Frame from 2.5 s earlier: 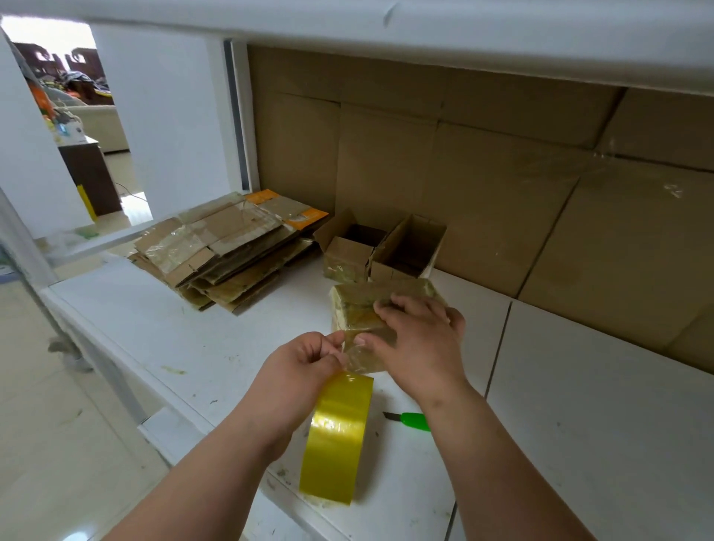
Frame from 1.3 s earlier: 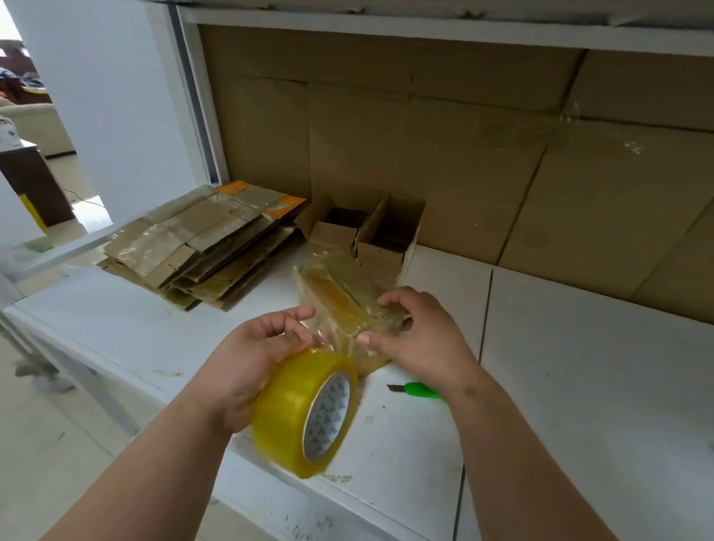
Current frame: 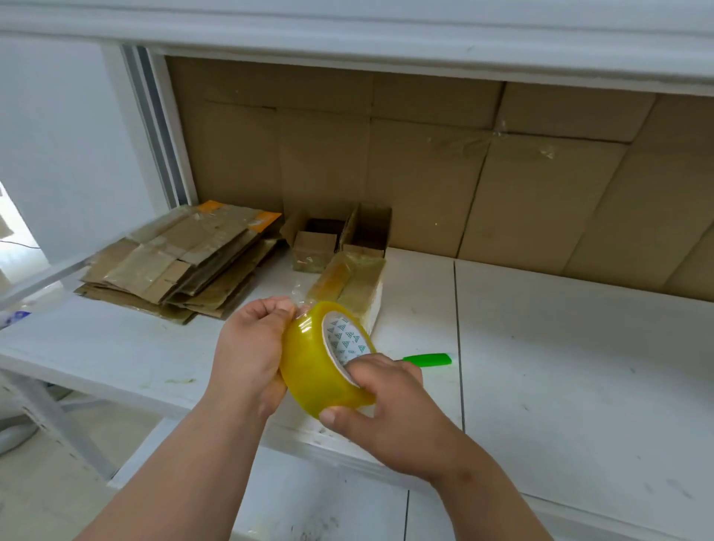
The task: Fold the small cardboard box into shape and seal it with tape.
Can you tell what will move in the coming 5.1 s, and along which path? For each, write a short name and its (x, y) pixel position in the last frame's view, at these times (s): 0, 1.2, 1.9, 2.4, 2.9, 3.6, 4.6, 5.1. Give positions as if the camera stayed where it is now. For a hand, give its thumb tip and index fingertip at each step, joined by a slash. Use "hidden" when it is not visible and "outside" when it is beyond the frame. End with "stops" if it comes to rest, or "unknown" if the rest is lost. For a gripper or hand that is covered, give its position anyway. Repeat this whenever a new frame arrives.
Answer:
yellow tape roll: (328, 359) (413, 342) (415, 318) (428, 331) (423, 338) (407, 341) (390, 356) (393, 357)
left hand: (291, 304)/(297, 303) (288, 294)/(282, 293) (277, 276)/(279, 270) (283, 281)/(279, 274) (284, 295)/(278, 290) (295, 308)/(312, 300) (316, 315)/(308, 294) (310, 312)/(319, 285)
right hand: (317, 405)/(340, 394) (419, 322)/(402, 325) (439, 295)/(409, 291) (419, 291)/(407, 297) (406, 295)/(402, 299) (393, 305)/(382, 307) (353, 314)/(371, 315) (358, 308)/(382, 320)

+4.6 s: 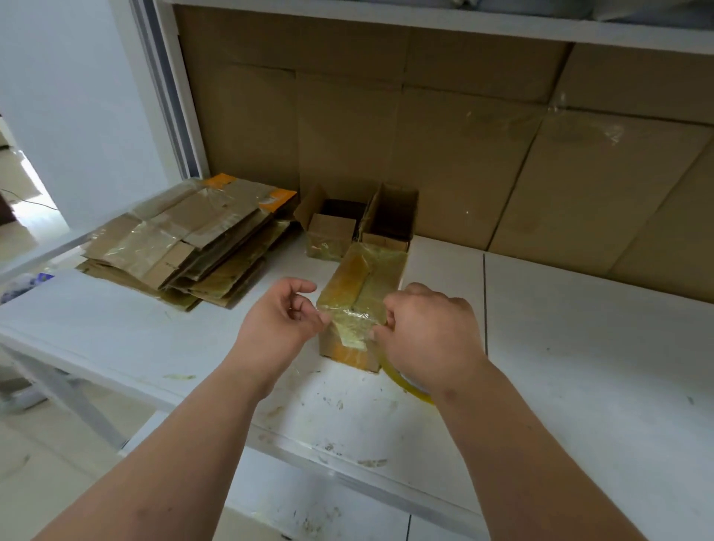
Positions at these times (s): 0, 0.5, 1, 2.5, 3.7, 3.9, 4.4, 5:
yellow tape roll: (411, 374) (414, 375) (411, 373) (357, 355) (348, 371) (348, 372) (342, 373) (349, 370)
small cardboard box with orange patch: (359, 303) (359, 303) (359, 301) (375, 278) (394, 289) stops
left hand: (328, 317)/(320, 292) (322, 313)/(333, 283) (339, 312)/(336, 278) (344, 285)/(316, 258) (342, 311)/(340, 319) (336, 305)/(343, 318) (336, 307)/(349, 325) (335, 305)/(351, 322)
right hand: (371, 320)/(392, 325) (376, 313)/(404, 330) (376, 315)/(397, 327) (363, 324)/(364, 312) (356, 391)/(346, 369) (360, 393)/(349, 370) (404, 314)/(409, 285) (421, 297)/(421, 264)

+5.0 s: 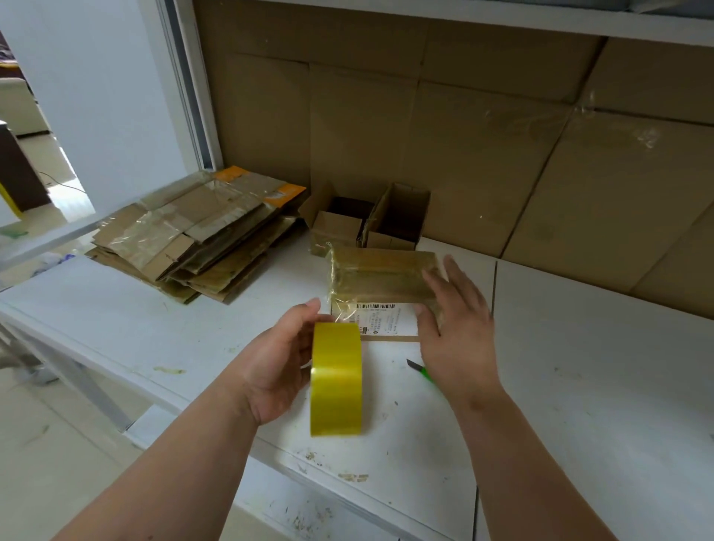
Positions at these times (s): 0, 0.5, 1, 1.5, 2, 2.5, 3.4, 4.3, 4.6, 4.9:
yellow tape roll: (337, 378) (331, 380) (334, 380) (333, 376) (330, 375) (331, 376) (329, 377) (328, 384) (328, 385) (327, 395)
green utility knife: (424, 371) (424, 371) (403, 334) (375, 298) (362, 313) (364, 309) (350, 316) (412, 349) (417, 389) (417, 389)
left hand: (326, 309)/(344, 327) (333, 301)/(350, 331) (337, 318)/(357, 333) (335, 314)/(348, 327) (334, 313)/(344, 329) (335, 312)/(340, 330) (336, 317)/(344, 328) (342, 318)/(355, 330) (348, 324)/(354, 326) (344, 333)/(353, 331)
right hand: (420, 306)/(422, 271) (439, 364)/(454, 339) (406, 345)/(411, 347) (381, 298)/(384, 299) (366, 303)/(371, 315) (364, 302)/(368, 315) (363, 300)/(366, 310) (423, 347)/(415, 342) (405, 315)/(411, 295) (381, 304)/(386, 272)

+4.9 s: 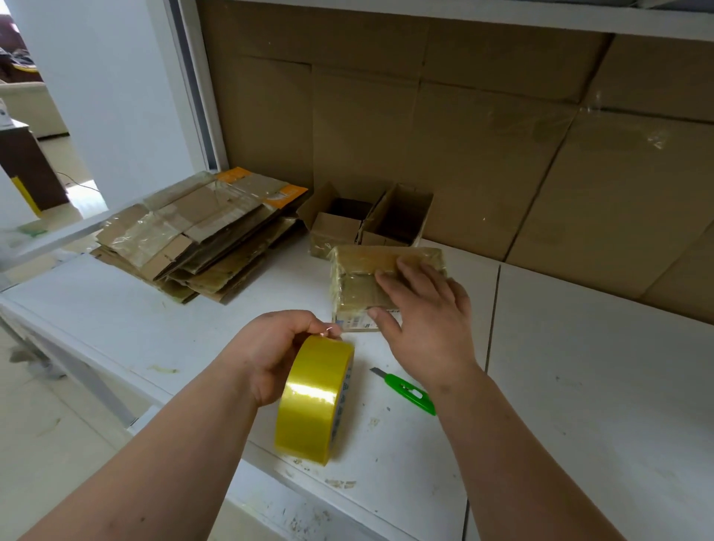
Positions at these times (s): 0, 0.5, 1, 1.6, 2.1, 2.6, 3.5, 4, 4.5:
yellow tape roll: (315, 399) (315, 385) (325, 377) (313, 377) (367, 374) (386, 367) (396, 348) (372, 346) (338, 361)
small cardboard box with orange patch: (386, 287) (384, 285) (383, 284) (392, 288) (478, 267) (458, 291) (461, 263) stops
left hand: (333, 336)/(344, 335) (327, 322)/(332, 314) (326, 308)/(334, 311) (328, 313)/(328, 310) (371, 311)/(377, 314) (403, 303)/(411, 303) (390, 275)/(398, 282) (364, 295)/(379, 307) (291, 303)/(293, 307)
right hand: (374, 307)/(381, 275) (349, 300)/(374, 285) (366, 301)/(372, 268) (410, 305)/(417, 273) (519, 299)/(497, 305) (509, 333)/(499, 321) (408, 299)/(416, 273) (376, 309)/(388, 279) (324, 330)/(311, 338)

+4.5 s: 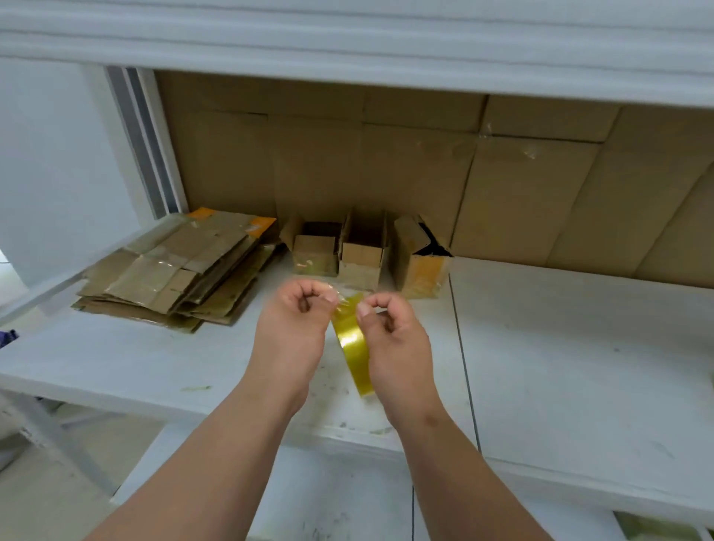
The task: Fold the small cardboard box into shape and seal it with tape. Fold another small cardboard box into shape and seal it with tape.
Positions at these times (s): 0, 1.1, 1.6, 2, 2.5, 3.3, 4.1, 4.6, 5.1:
yellow tape roll: (355, 342) (430, 347) (506, 361) (524, 374) stops
small cardboard box with torn white label: (174, 259) (174, 259) (174, 259) (174, 259) (174, 259) (135, 204) (307, 303) (335, 318) (330, 325)
left hand: (331, 290)/(334, 291) (429, 327)/(435, 333) (442, 322)/(434, 302) (393, 320)/(386, 305) (235, 293)/(235, 266) (98, 228)/(113, 205) (265, 260)/(276, 247) (280, 279)/(255, 267) (286, 276)/(283, 258)
right hand: (360, 303)/(355, 309) (444, 330)/(442, 297) (483, 396)/(475, 370) (440, 336)/(443, 307) (268, 320)/(270, 287) (189, 288)/(203, 259) (376, 290)/(365, 280) (399, 326)/(406, 292) (386, 318)/(396, 280)

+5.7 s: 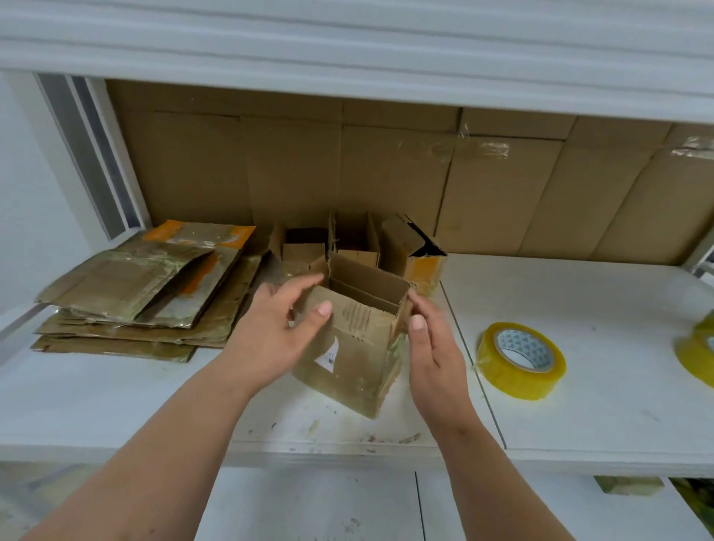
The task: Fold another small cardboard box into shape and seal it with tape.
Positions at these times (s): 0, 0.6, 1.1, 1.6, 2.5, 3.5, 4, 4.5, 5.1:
yellow tape roll: (521, 359) (521, 359) (521, 359) (521, 359) (521, 359) (482, 343) (411, 293) (386, 294) (362, 303)
small cardboard box with torn white label: (350, 335) (354, 341) (355, 338) (359, 348) (361, 355) (374, 359) (367, 362) (357, 372) (357, 372)
left hand: (328, 301)/(325, 272) (318, 300)/(326, 302) (319, 323)/(330, 323) (323, 329)/(323, 262) (334, 322)/(343, 302) (342, 324)/(348, 321) (342, 317)/(349, 323) (339, 315)/(337, 321) (316, 302)/(322, 314)
right hand: (418, 316)/(409, 290) (411, 320)/(396, 311) (389, 341)/(388, 308) (394, 333)/(418, 275) (401, 328)/(389, 317) (486, 351)/(487, 339) (402, 314)/(395, 296) (360, 336)/(355, 318) (364, 327)/(375, 310)

